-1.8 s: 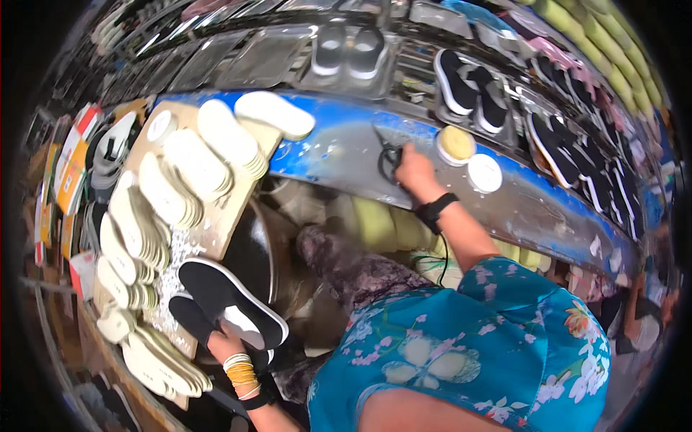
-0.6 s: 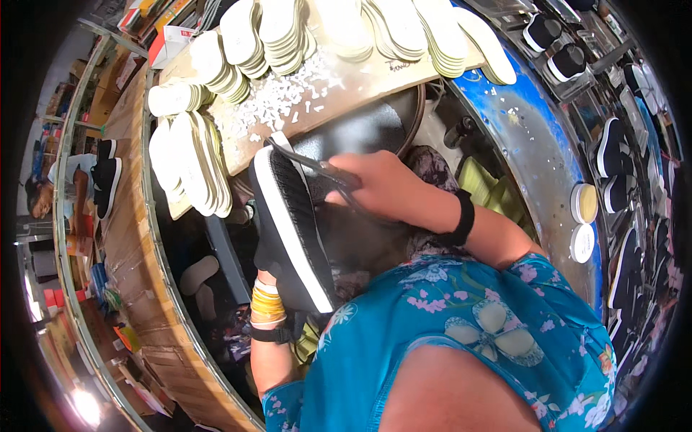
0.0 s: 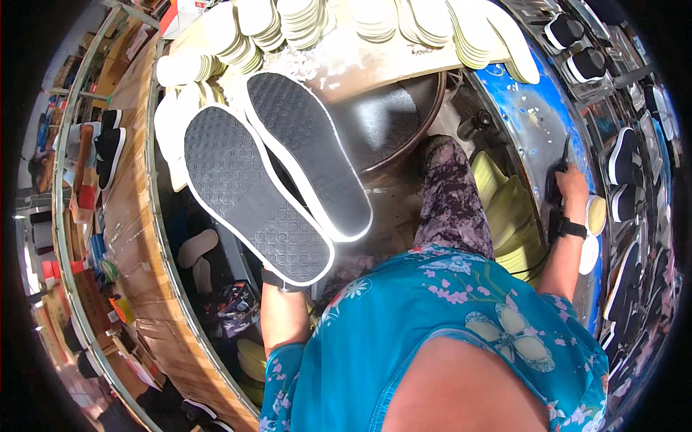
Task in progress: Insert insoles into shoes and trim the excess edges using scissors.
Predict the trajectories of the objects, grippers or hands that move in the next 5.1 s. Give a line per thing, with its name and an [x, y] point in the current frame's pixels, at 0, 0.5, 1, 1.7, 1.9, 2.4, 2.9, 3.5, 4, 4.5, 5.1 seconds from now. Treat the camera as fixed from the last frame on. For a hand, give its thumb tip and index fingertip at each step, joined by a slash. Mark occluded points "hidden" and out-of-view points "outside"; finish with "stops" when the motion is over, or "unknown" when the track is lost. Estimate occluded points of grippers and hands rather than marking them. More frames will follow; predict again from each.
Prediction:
black slip-on shoe: hidden [358, 128] [357, 122] [357, 122] [357, 122] [357, 122] [357, 122] [357, 122] [358, 120] [337, 126] [352, 122]
black slip-on shoe: hidden [299, 127] [310, 150] [310, 150] [310, 150] [310, 150] [310, 150] [310, 150] [303, 140] [293, 139] [297, 131]
white insole: hidden hidden outside [263, 1] outside [274, 135] [309, 135] [288, 235] [324, 198] [315, 174] [318, 158]
white insole: hidden hidden outside outside outside [357, 120] [344, 115] [446, 192] [386, 181] [375, 167] [361, 150]
right hand: [559, 168]/[567, 163] [378, 157]/[382, 115] [344, 14]/outside [315, 3]/[313, 1] outside [428, 156]/[407, 146] [356, 140]/[358, 106] [438, 176]/[436, 192] [382, 158]/[374, 153] [352, 143]/[350, 142] [369, 148]/[362, 140]

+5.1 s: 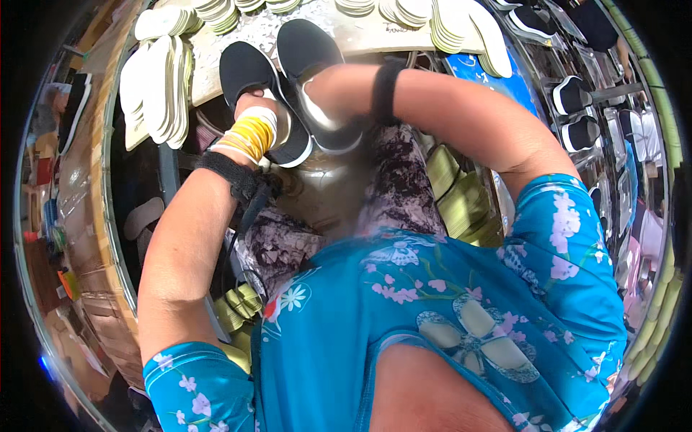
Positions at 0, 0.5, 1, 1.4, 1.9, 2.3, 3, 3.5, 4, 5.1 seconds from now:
black scissors: hidden hidden [523, 174] [524, 172] [475, 182] [413, 174] [400, 173] [344, 182] [311, 189] [397, 172]
white insole: [276, 124] [268, 130] [259, 120] [259, 120] [259, 120] [259, 120] [259, 120] [259, 120] [259, 120] [265, 102]
left hand: [264, 102]/[256, 102] [268, 121]/[257, 115] [243, 136]/[244, 147] [300, 152]/[288, 170] [276, 175]/[282, 176] [300, 155]/[299, 168] [273, 182]/[277, 184] [276, 192]/[278, 193] [298, 213]/[298, 215] [291, 109]/[260, 113]
right hand: [331, 111]/[324, 104] [444, 88]/[446, 69] [514, 180]/[531, 174] [521, 178]/[533, 164] [486, 162]/[459, 138] [397, 187]/[374, 157] [381, 188]/[365, 177] [338, 199]/[338, 188] [328, 187]/[341, 182] [387, 174]/[377, 178]

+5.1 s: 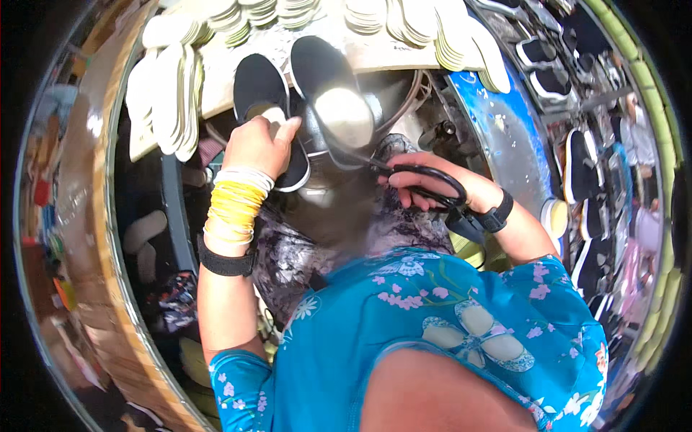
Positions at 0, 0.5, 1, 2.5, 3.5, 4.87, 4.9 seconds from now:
black scissors: [405, 176] [438, 93] [437, 12] [322, 172] [304, 127] [541, 201] [541, 201]
black slip-on shoe: [331, 99] [269, 120] hidden hidden hidden hidden hidden
black slip-on shoe: [267, 113] [212, 131] hidden hidden hidden hidden hidden
white insole: [343, 117] [262, 173] hidden hidden hidden hidden hidden
black slip-on shoe: hidden hidden hidden [261, 131] [256, 180] [305, 177] [313, 176]
black slip-on shoe: hidden hidden hidden [317, 127] [215, 226] [223, 199] [230, 197]
left hand: [296, 122]/[265, 128] [237, 140]/[236, 146] [84, 48]/[85, 49] [272, 136]/[259, 160] [203, 193]/[212, 188] [239, 195]/[251, 188] [242, 193]/[255, 186]
right hand: [394, 180]/[384, 185] [441, 160]/[412, 157] [426, 87]/[417, 62] [322, 187]/[317, 143] [292, 177]/[305, 141] [339, 105]/[330, 81] [311, 95]/[301, 77]

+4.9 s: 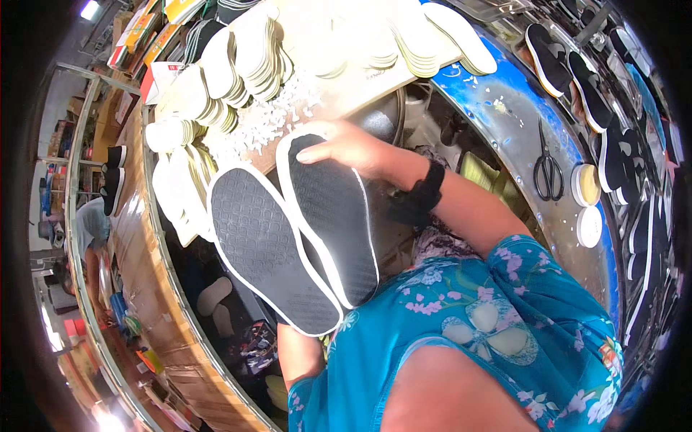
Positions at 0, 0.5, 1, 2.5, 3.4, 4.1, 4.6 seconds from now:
black slip-on shoe: [330, 214] [339, 186] [339, 200] [337, 189] [376, 171] [353, 153] [368, 159]
black slip-on shoe: [272, 248] [251, 226] [259, 221] [304, 238] stops
left hand: [281, 242]/[290, 232] [241, 247]/[257, 231] [250, 240]/[263, 223] [283, 176]/[279, 170] [299, 135]/[291, 136] [326, 148]/[324, 138] [321, 132]/[317, 130]
right hand: [298, 160]/[287, 143] [313, 163]/[306, 132] [318, 121]/[309, 118] [303, 176]/[301, 147] [346, 147]/[353, 119] [338, 149]/[342, 124] [347, 137]/[356, 106]

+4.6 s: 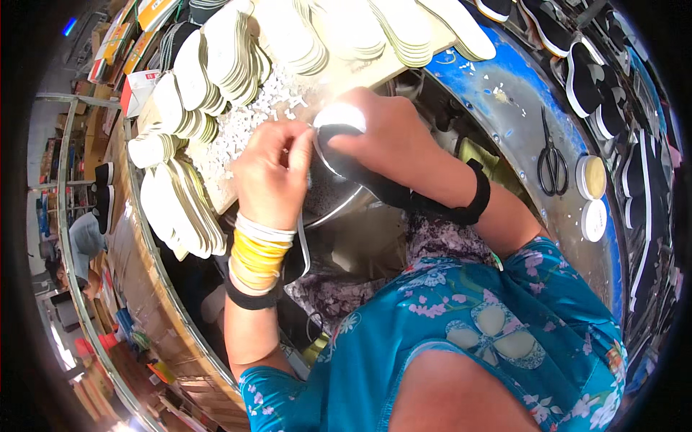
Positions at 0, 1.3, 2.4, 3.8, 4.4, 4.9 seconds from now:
black slip-on shoe: [362, 162] [353, 149] [344, 131] [368, 152] [364, 157] [352, 136]
left hand: [307, 137]/[303, 135] [321, 139]/[322, 125] [315, 132]/[314, 128] [252, 91]/[245, 91] [313, 128]/[308, 122] [316, 131]/[310, 126]
right hand: [337, 139]/[345, 104] [335, 140]/[344, 114] [335, 131]/[345, 108] [348, 127]/[353, 95] [342, 129]/[349, 94] [340, 134]/[345, 99]

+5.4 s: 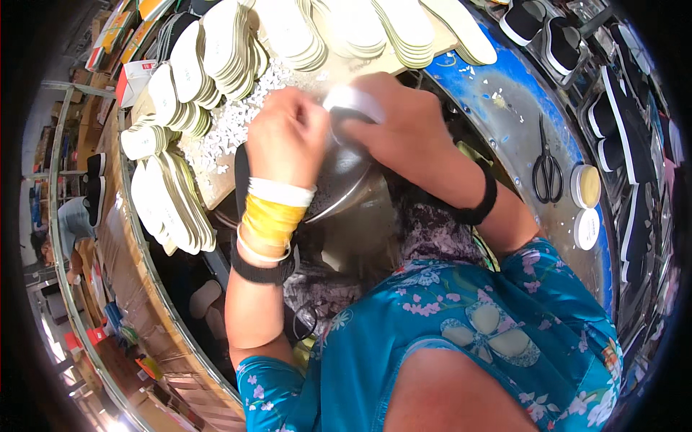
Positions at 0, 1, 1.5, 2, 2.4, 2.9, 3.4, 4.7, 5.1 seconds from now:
black slip-on shoe: [357, 124] [370, 152] [368, 145] [380, 150] [373, 166] [230, 293] [226, 219] [188, 230] [188, 230]
black slip-on shoe: [249, 189] [249, 189] [249, 189] [249, 189] [249, 189] [269, 190] [284, 190] [213, 222] [213, 222]
white insole: hidden hidden hidden hidden hidden hidden [167, 209] [176, 208] [269, 181]
white insole: hidden hidden hidden hidden hidden hidden hidden [198, 151] [277, 194]
left hand: [309, 105]/[302, 110] [236, 112]/[234, 118] [321, 120]/[316, 116] [213, 105]/[209, 115] [332, 192]/[344, 203] [230, 287]/[216, 262] [260, 221]/[253, 224] [153, 256]/[142, 238] [287, 236]/[240, 214]
right hand: [349, 128]/[357, 93] [357, 130]/[369, 91] [349, 121]/[358, 86] [359, 122]/[365, 85] [358, 88]/[340, 70] [270, 131]/[290, 99] [305, 151]/[283, 136] [263, 165]/[236, 159] [297, 217]/[283, 180]

